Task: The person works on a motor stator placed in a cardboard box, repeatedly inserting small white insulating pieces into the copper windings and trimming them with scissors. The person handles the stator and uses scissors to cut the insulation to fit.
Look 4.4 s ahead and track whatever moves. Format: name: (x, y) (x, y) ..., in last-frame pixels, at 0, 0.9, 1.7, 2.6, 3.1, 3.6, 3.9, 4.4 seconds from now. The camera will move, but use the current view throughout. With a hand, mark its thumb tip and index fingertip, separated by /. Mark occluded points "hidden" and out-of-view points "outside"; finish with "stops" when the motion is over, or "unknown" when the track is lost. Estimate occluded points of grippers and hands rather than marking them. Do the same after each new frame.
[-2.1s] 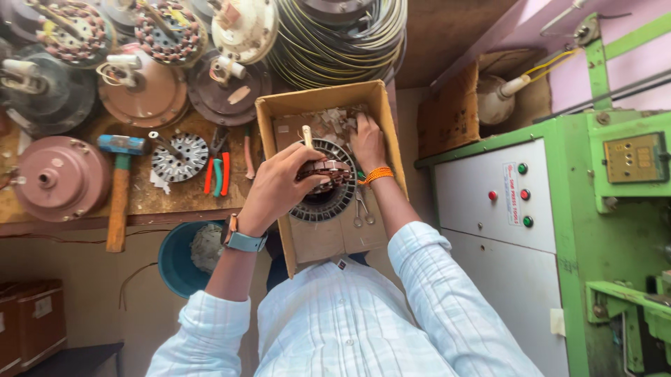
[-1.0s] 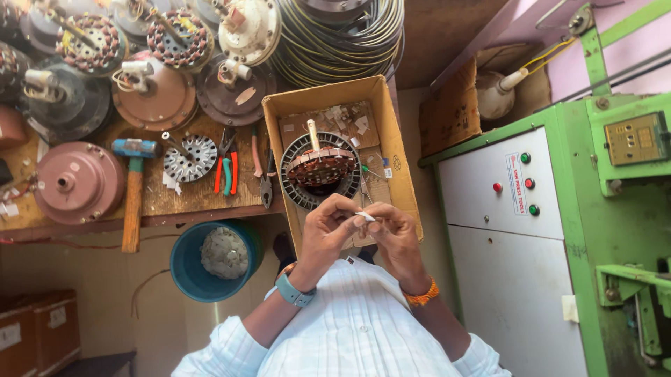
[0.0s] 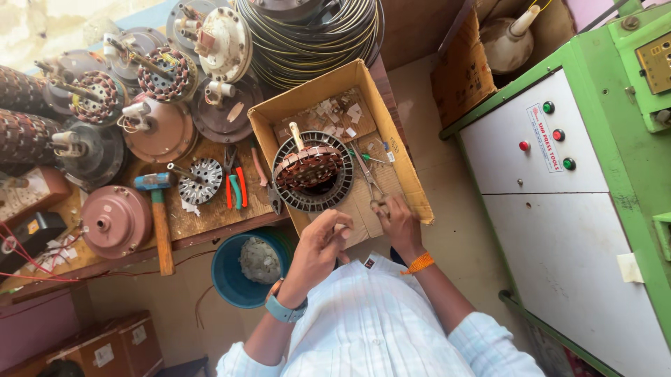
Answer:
long steel scissors: (368, 176) (382, 212) (371, 227) (382, 220) (407, 186) (394, 185) (402, 180) (342, 231)
small white insulation piece: (355, 228) (343, 224) (354, 193) (344, 186) (360, 221) (361, 218) (346, 209) (323, 198)
left hand: (348, 230)/(351, 227) (335, 219)/(341, 213) (349, 187)/(351, 185) (336, 183)/(343, 179) (363, 225)/(362, 216) (360, 221)/(364, 215) (345, 207)/(346, 198) (318, 190)/(320, 189)
right hand: (376, 208)/(385, 204) (385, 232)/(391, 202) (376, 273)/(361, 253) (382, 258)/(369, 237) (370, 222)/(371, 203) (358, 222)/(369, 202) (362, 218)/(365, 197) (353, 289)/(331, 254)

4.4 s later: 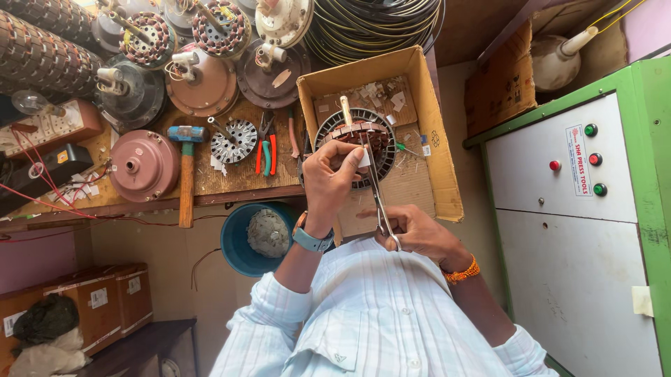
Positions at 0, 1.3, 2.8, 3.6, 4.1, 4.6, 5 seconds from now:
long steel scissors: (376, 195) (463, 159) (397, 203) (385, 178) stops
small white insulation piece: (364, 159) (391, 172) (362, 161) (353, 189) (381, 193) (376, 195) (381, 184)
left hand: (361, 150)/(362, 150) (385, 178)/(381, 160) (355, 158)/(359, 158) (346, 193)/(346, 191) (376, 197)/(375, 184) (373, 194)/(372, 190) (377, 198)/(374, 184)
right hand: (380, 250)/(359, 218) (404, 181)/(413, 157) (395, 238)/(386, 220) (409, 183)/(404, 170) (383, 189)/(384, 185) (381, 193)/(382, 187) (383, 181)/(380, 180)

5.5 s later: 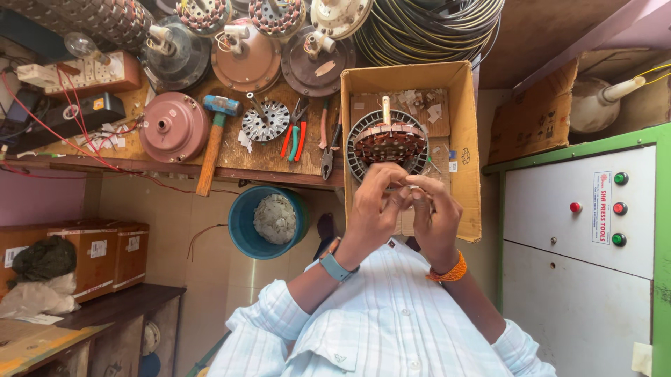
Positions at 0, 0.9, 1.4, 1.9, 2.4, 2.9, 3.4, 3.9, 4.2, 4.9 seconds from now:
small white insulation piece: (411, 187) (404, 200) (404, 191) (402, 205) (426, 150) (403, 157) (403, 156) (409, 139) (407, 140) (392, 135)
left hand: (408, 188)/(407, 179) (403, 199)/(403, 193) (398, 191)/(396, 185) (396, 211)/(395, 204) (394, 154)/(395, 119) (398, 145)/(396, 114) (399, 144)/(401, 123) (403, 147)/(403, 127) (400, 146)/(400, 126) (397, 146)/(397, 125)
right hand: (413, 188)/(413, 179) (411, 200)/(412, 194) (403, 194)/(407, 187) (416, 205)/(412, 202) (433, 148)/(437, 146) (407, 154)/(410, 156) (406, 154)/(410, 152) (415, 133)/(421, 133) (411, 137)/(412, 135) (400, 140)/(397, 133)

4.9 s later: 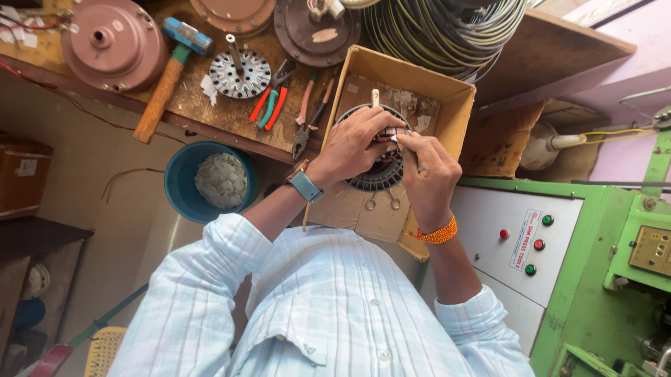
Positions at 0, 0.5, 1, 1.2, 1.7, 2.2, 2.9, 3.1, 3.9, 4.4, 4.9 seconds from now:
copper-wound motor stator with shaft: (383, 139) (375, 146) (381, 144) (381, 144) (384, 148) (372, 143) (366, 145) stops
left hand: (394, 148)/(401, 127) (389, 142)/(396, 130) (392, 145)/(400, 126) (391, 145)/(400, 124) (391, 151)/(398, 132) (386, 149)/(379, 127) (386, 154)/(374, 135) (384, 154)/(373, 134) (384, 161)/(376, 138) (386, 162)/(375, 141) (383, 155)/(371, 138)
right hand: (402, 144)/(402, 136) (405, 142)/(407, 134) (403, 148)/(404, 139) (402, 146)/(401, 138) (395, 149)/(404, 135) (388, 148)/(390, 124) (385, 159)/(385, 133) stops

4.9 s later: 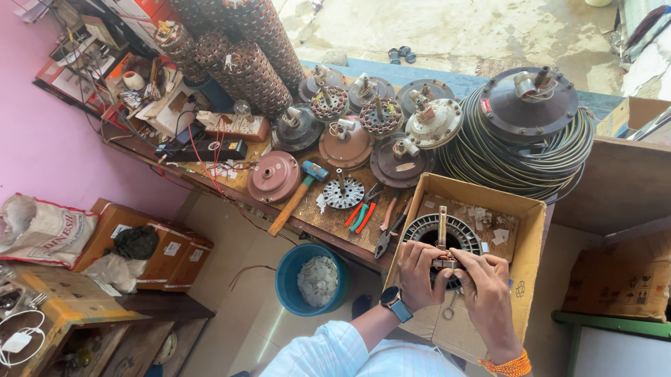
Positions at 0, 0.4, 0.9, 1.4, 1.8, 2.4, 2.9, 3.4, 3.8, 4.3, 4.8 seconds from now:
copper-wound motor stator with shaft: (442, 264) (447, 264) (462, 293) (456, 276) (454, 260) (462, 263) stops
long steel scissors: (452, 303) (452, 303) (452, 303) (452, 303) (452, 303) (452, 303) (452, 303) (452, 303) (505, 346) (476, 352) (479, 345)
small white insulation piece: hidden hidden hidden hidden hidden (511, 266) (490, 348) (477, 340) (468, 349) (482, 330) (479, 313)
left hand: (451, 268)/(440, 253) (450, 273)/(442, 256) (472, 296)/(463, 278) (464, 281)/(461, 262) (471, 263)/(472, 244) (443, 282)/(445, 277) (497, 353)/(496, 343) (470, 342)/(485, 336) (472, 347)/(473, 349) (479, 326)/(485, 323) (478, 306)/(480, 308)
right hand: (454, 272)/(454, 250) (460, 273)/(459, 249) (475, 293)/(477, 275) (499, 273)/(498, 262) (502, 266)/(507, 257) (519, 269)/(519, 267) (491, 349)/(495, 348) (494, 342)/(505, 340) (477, 363)/(497, 351) outside/(488, 363) outside/(466, 372)

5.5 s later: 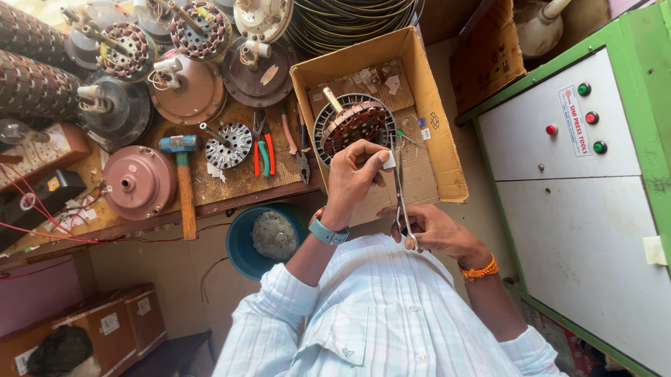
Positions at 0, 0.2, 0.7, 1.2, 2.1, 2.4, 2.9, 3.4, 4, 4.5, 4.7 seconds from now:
long steel scissors: (399, 194) (398, 187) (397, 189) (466, 141) (453, 152) (468, 165) (456, 175) (421, 142) (382, 171) stops
small white insulation piece: (388, 160) (387, 161) (380, 160) (380, 165) (404, 190) (406, 189) (383, 166) (359, 141) stops
left hand: (387, 153)/(387, 156) (384, 153)/(384, 157) (378, 151)/(379, 155) (386, 169)/(385, 139) (401, 194)/(408, 169) (407, 188)/(404, 172) (394, 193)/(396, 187) (356, 141)/(356, 131) (355, 135)/(358, 132) (351, 137)/(354, 130) (350, 138)/(353, 133)
right hand: (401, 247)/(382, 216) (401, 245)/(383, 215) (406, 235)/(388, 220) (412, 180)/(412, 157) (412, 189)/(414, 175) (412, 188)/(419, 177) (398, 185)/(407, 177) (389, 177)/(383, 164) (388, 227)/(376, 213) (392, 230)/(376, 210) (395, 232)/(379, 209)

